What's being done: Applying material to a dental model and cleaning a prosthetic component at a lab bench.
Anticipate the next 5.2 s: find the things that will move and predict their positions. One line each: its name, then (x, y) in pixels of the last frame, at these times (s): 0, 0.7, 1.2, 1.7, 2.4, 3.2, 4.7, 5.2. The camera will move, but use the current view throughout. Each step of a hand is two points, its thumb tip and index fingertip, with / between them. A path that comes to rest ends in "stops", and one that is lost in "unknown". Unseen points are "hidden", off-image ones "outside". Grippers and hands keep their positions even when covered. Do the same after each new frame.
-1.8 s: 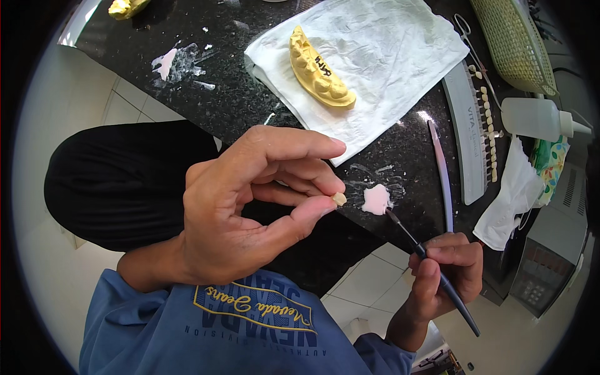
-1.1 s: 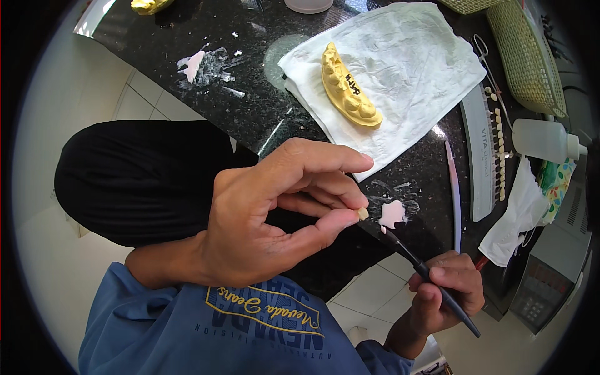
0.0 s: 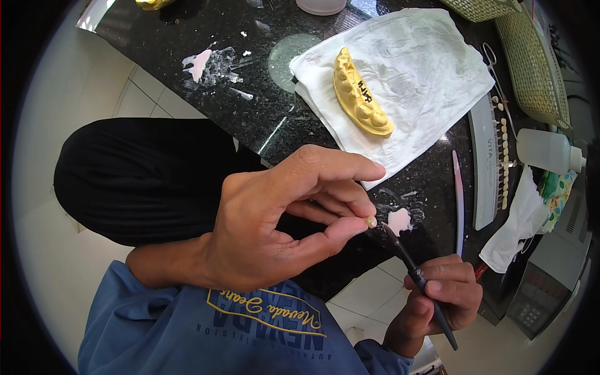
black fine-tipped brush: (421, 285) (414, 286) (416, 285) (416, 286) (443, 290) (435, 290) (414, 287) (416, 289)
right hand: (400, 293)/(425, 286) (392, 289)/(416, 283) (400, 289)/(424, 285) (397, 291)/(422, 285) (427, 305)/(448, 290) (424, 278)/(437, 272) (391, 290)/(416, 284) (394, 289)/(419, 286)

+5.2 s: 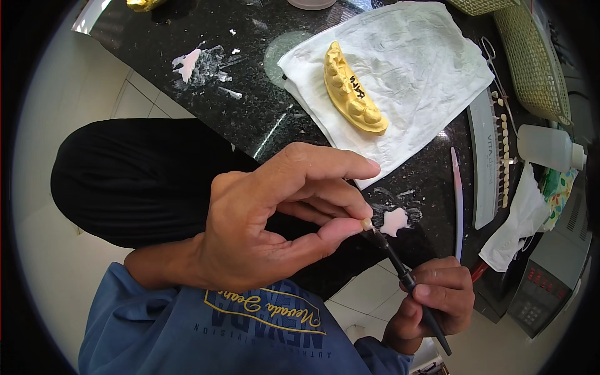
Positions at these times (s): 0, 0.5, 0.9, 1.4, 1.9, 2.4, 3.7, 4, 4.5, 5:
small ivory dental crown: hidden (366, 224) (372, 227) (428, 264) (459, 276) (455, 271) (464, 287) (464, 294) (459, 311) (461, 322)
black fine-tipped brush: (412, 290) (414, 288) (417, 293) (498, 279) (497, 320) (489, 309) (496, 306) (514, 312) (536, 229) (536, 229)
torn white tissue: (517, 219) (517, 219) (517, 219) (517, 219) (514, 251) (506, 240) (497, 228) stops
right hand: (390, 290)/(415, 288) (392, 290)/(416, 287) (389, 298)/(415, 294) (482, 257)/(494, 244) (467, 286)/(476, 276) (449, 277)/(459, 269) (483, 266)/(501, 252) (519, 284)/(525, 267) (483, 296)/(508, 279) (444, 327)/(468, 309)

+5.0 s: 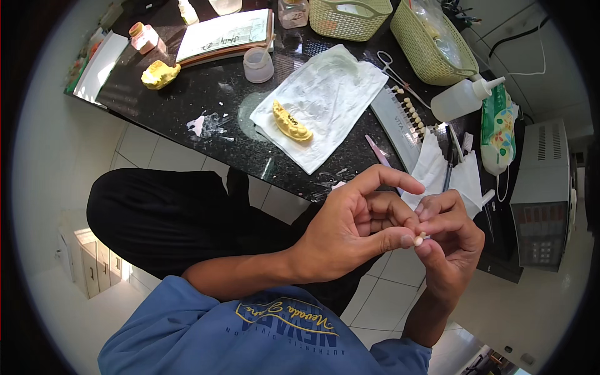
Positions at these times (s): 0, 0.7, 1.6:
small ivory dental crown: (419, 240) (433, 187) (401, 173)
left hand: (412, 237)/(413, 182) (298, 144)/(267, 96) (302, 140)/(292, 98)
right hand: (407, 250)/(417, 227) (431, 194)/(434, 184) (397, 182)/(405, 165)

